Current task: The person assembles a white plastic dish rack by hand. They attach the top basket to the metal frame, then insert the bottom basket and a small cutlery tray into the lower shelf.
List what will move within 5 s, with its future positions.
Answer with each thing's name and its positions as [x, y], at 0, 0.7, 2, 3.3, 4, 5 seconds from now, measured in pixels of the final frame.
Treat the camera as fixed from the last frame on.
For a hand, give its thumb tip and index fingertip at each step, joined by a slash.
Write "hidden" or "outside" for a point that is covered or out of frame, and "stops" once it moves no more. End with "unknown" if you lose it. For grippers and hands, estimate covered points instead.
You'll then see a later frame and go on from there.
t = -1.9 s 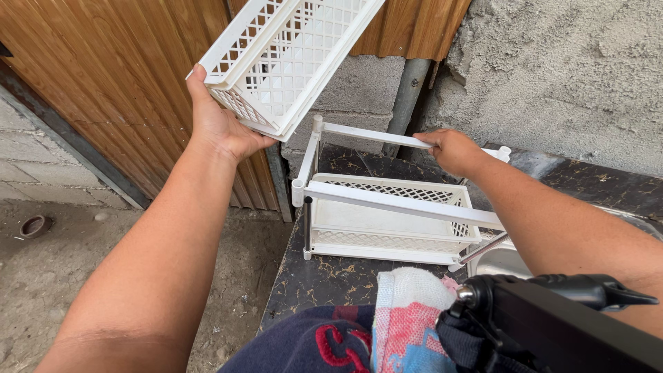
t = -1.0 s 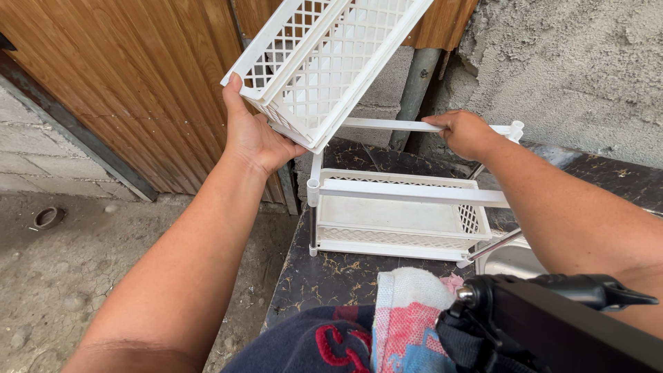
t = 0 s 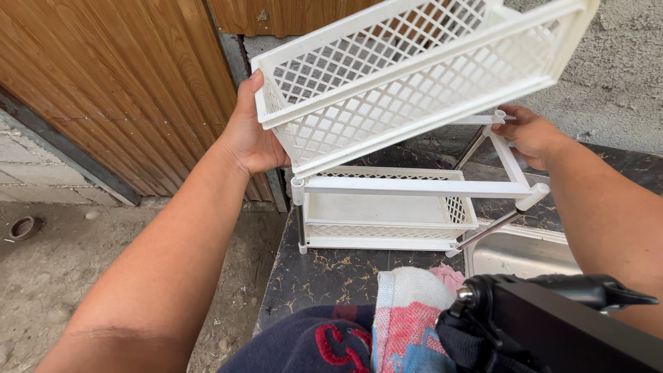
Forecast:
white lattice plastic basket: [414, 83] [418, 112] [347, 54] [331, 65] [339, 75] [347, 77]
left hand: [258, 67]/[310, 88] [280, 70]/[316, 102] [217, 62]/[288, 68] [201, 87]/[263, 97] [217, 94]/[274, 108] [227, 91]/[284, 106]
right hand: [494, 129]/[498, 110] [494, 117]/[484, 121] [486, 125]/[479, 123] [487, 124]/[475, 123] [484, 132]/[475, 128] [495, 134]/[488, 132]

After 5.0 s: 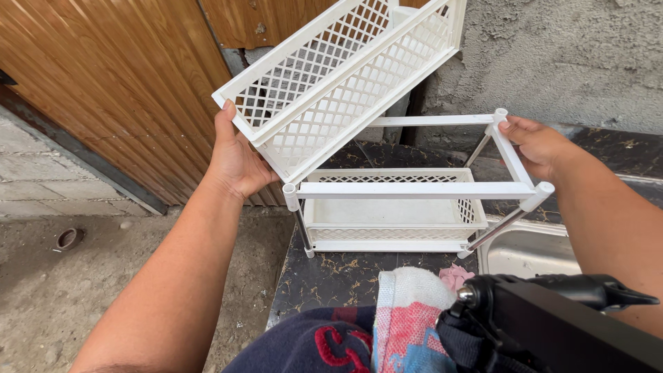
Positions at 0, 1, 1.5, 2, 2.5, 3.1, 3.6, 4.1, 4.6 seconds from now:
white lattice plastic basket: [342, 78] [415, 99] [421, 109] [427, 104] [415, 94] [415, 101] [412, 110] [420, 107] [423, 108]
white dish rack frame with metal legs and lower basket: [398, 195] [398, 197] [397, 194] [379, 196] [361, 191] [348, 185] [350, 190] [371, 190] [380, 190]
left hand: [225, 101]/[283, 111] [294, 82]/[333, 95] [304, 77]/[338, 98] [293, 100]/[305, 113] [289, 180]/[315, 200] [283, 169]/[312, 191] [298, 168]/[308, 194] [299, 165]/[308, 192] [300, 160]/[314, 184]
right hand: [503, 124]/[497, 123] [545, 179]/[528, 185] [534, 176]/[523, 182] [508, 157]/[574, 98] [429, 116]/[445, 72] [427, 136]/[437, 120] [409, 139]/[417, 122] [540, 156]/[522, 175] [532, 157]/[518, 173]

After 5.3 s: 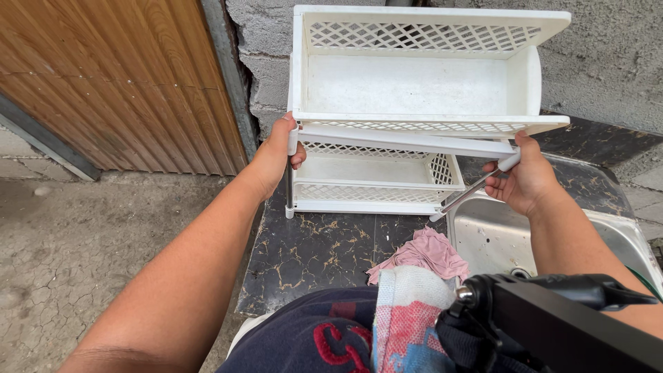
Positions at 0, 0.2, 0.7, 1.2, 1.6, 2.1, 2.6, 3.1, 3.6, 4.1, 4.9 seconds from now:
white lattice plastic basket: [414, 81] [416, 82] [418, 81] [417, 84] [418, 81] [419, 70] [390, 40] [369, 68] [366, 76] [376, 58] [387, 106]
left hand: [289, 117]/[307, 134] [289, 119]/[307, 133] [290, 118]/[307, 133] [292, 128]/[307, 131] [277, 108]/[280, 112] [323, 59]/[312, 37] [246, 7]/[265, 11] [210, 23]/[234, 37] [193, 32]/[230, 43] [351, 50]/[301, 37] [253, 26]/[266, 17]
right hand: [520, 132]/[491, 152] [520, 133]/[493, 153] [522, 133]/[495, 152] [522, 133]/[494, 154] [522, 132]/[504, 149] [526, 114]/[525, 111] [510, 86]/[507, 84] [530, 70]/[490, 81] [505, 81]/[475, 87] [456, 103]/[450, 89] [476, 82]/[448, 81]

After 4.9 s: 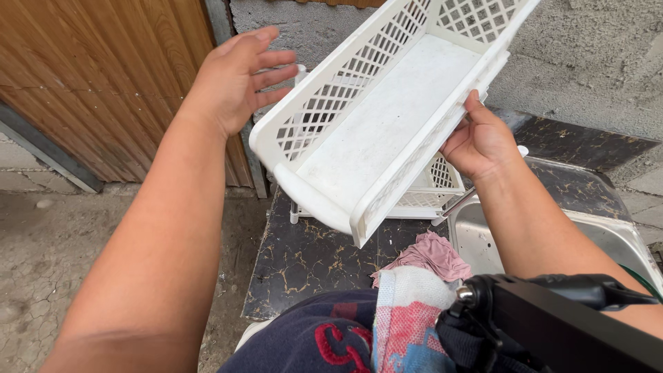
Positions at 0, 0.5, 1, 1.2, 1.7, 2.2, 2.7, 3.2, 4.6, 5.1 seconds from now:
white lattice plastic basket: [388, 114] [408, 57] [243, 52] [205, 64] [174, 76] [166, 72] [184, 74] [177, 78] [175, 72] [185, 71]
white dish rack frame with metal legs and lower basket: [420, 192] [420, 192] [420, 192] [420, 192] [384, 162] [382, 160] [379, 161] [381, 165] stops
left hand: [262, 37]/[274, 29] [269, 90]/[297, 104] [99, 58]/[131, 62] [64, 70]/[97, 70] [19, 81]/[59, 91] outside/[38, 84] outside/[49, 75] [43, 116]/[65, 96] [35, 102]/[64, 76] [51, 102]/[79, 76]
right hand: [474, 91]/[447, 89] [475, 77]/[450, 66] [507, 103]/[506, 92] [539, 120]/[542, 110] [508, 142]/[505, 142] [508, 139]/[506, 139] [504, 139]/[502, 141] stops

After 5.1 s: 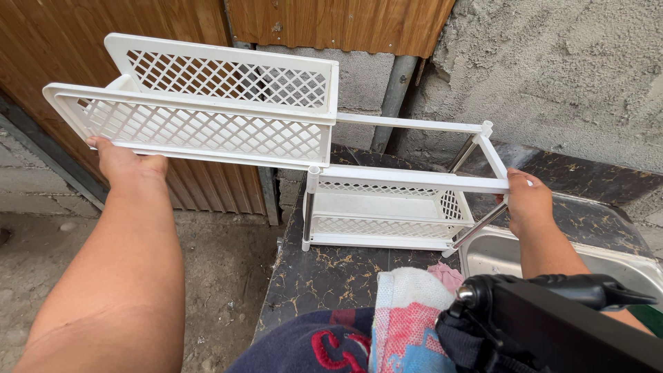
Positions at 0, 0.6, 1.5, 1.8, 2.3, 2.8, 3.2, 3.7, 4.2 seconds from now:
white lattice plastic basket: [207, 107] [196, 108] [207, 105] [218, 106] [357, 117] [429, 131] [428, 132] [404, 138] [396, 142]
white dish rack frame with metal legs and lower basket: [394, 193] [391, 193] [394, 194] [394, 193] [396, 196] [397, 199] [395, 201] [380, 209] [374, 216]
left hand: [89, 137]/[114, 113] [66, 148]/[96, 116] [69, 140]/[99, 113] [87, 145]/[113, 118] [229, 122]/[248, 130] [311, 152]/[328, 159] [320, 159]/[328, 166] [322, 194]/[336, 193] [280, 155]/[283, 160]
right hand: [511, 169]/[509, 172] [511, 170]/[507, 172] [511, 170]/[509, 174] [511, 170]/[509, 173] [536, 168]/[509, 175] [541, 172]/[514, 175] [538, 175]/[504, 184] [439, 185]/[424, 185] [419, 194]/[423, 179]

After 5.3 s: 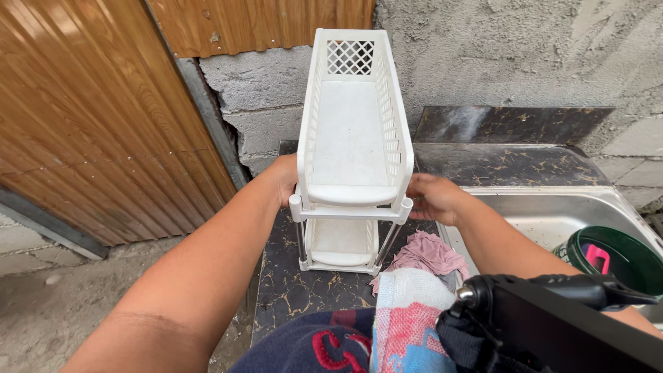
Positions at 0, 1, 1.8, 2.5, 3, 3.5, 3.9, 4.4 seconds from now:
white lattice plastic basket: [350, 124] [349, 99] [363, 103] [356, 88] [371, 90] [371, 93] [374, 95] [491, 108]
white dish rack frame with metal legs and lower basket: [344, 216] [340, 167] [346, 177] [346, 161] [356, 161] stops
pink cloth: [425, 257] [416, 269] [411, 271] stops
left hand: [326, 154]/[335, 163] [333, 146]/[336, 151] [348, 141]/[349, 145] [325, 146]/[327, 141] [292, 126]/[267, 115] [289, 128]/[280, 135] [293, 129]/[276, 116] [290, 131]/[272, 120]
right hand: [407, 182]/[399, 182] [420, 265]/[421, 246] [379, 186]/[377, 195] [443, 149]/[434, 161] [464, 138]/[454, 146] [469, 142]/[459, 146] [469, 125]/[474, 118] [593, 140]/[596, 135]

